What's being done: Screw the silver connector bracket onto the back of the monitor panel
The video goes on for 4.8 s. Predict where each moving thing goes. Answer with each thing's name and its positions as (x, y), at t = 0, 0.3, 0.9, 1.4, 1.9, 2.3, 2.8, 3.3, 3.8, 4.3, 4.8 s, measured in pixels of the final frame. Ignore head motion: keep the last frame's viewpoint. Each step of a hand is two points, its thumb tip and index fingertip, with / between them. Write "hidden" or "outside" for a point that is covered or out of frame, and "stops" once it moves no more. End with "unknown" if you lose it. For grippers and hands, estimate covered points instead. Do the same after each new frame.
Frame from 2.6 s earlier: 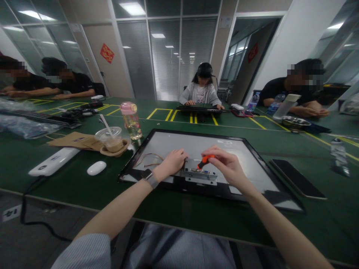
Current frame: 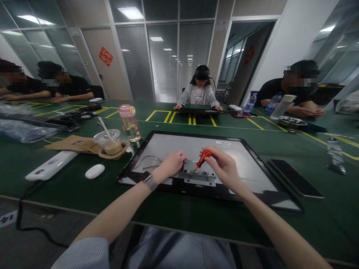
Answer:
right hand: (206, 158)/(200, 150) (204, 158)/(205, 158) (202, 161)/(202, 155) (204, 159)/(200, 151) (208, 157)/(200, 147) (204, 157)/(201, 152) (209, 153)/(202, 148) (209, 154)/(202, 144) (210, 155)/(204, 143) (210, 155)/(202, 147) (212, 153)/(203, 145)

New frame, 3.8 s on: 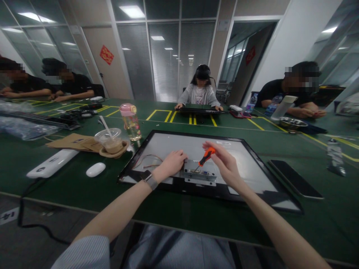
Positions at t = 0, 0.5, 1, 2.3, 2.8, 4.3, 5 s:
right hand: (211, 155)/(205, 143) (211, 155)/(203, 147) (213, 153)/(204, 145) (207, 159)/(203, 154) (209, 154)/(201, 149) (208, 155)/(202, 147) (208, 157)/(203, 157)

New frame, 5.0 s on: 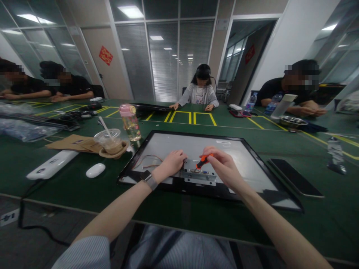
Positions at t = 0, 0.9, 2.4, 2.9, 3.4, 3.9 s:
orange and black screwdriver: (201, 163) (201, 160) (219, 155) (216, 157) stops
right hand: (207, 157)/(202, 156) (209, 153)/(202, 146) (217, 147)/(221, 136) (214, 149)/(216, 141) (219, 145)/(215, 147) (225, 140)/(219, 147)

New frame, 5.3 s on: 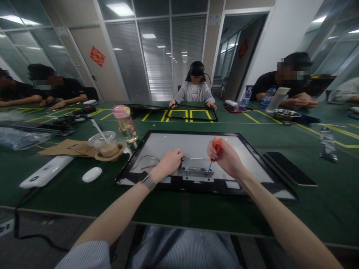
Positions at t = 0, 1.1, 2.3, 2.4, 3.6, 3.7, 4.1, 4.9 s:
right hand: (219, 138)/(216, 146) (212, 145)/(210, 140) (215, 144)/(211, 142) (219, 143)/(210, 139) (219, 143)/(211, 136) (219, 142)/(211, 136) (214, 144)/(212, 142) (219, 140)/(216, 146)

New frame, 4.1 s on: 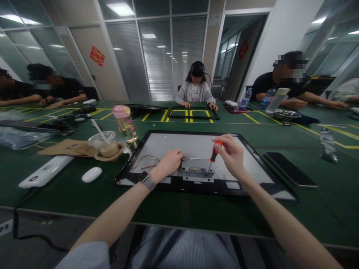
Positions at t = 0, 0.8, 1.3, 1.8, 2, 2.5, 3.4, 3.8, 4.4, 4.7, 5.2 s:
right hand: (215, 144)/(212, 142) (220, 141)/(217, 146) (219, 140)/(217, 146) (223, 136)/(219, 147) (222, 136)/(217, 141) (220, 136)/(216, 143) (220, 139)/(215, 140) (216, 143)/(209, 139) (216, 144)/(207, 140) (212, 146)/(211, 144) (211, 147)/(210, 143)

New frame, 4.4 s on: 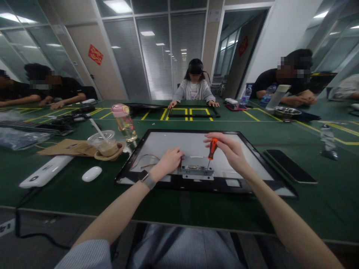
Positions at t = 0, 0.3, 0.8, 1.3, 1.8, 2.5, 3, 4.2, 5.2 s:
right hand: (215, 142)/(207, 138) (211, 144)/(210, 142) (210, 145)/(210, 141) (210, 146)/(208, 140) (211, 145)/(210, 141) (212, 144)/(212, 143) (215, 143)/(213, 142) (217, 137)/(215, 136) (213, 147)/(209, 141)

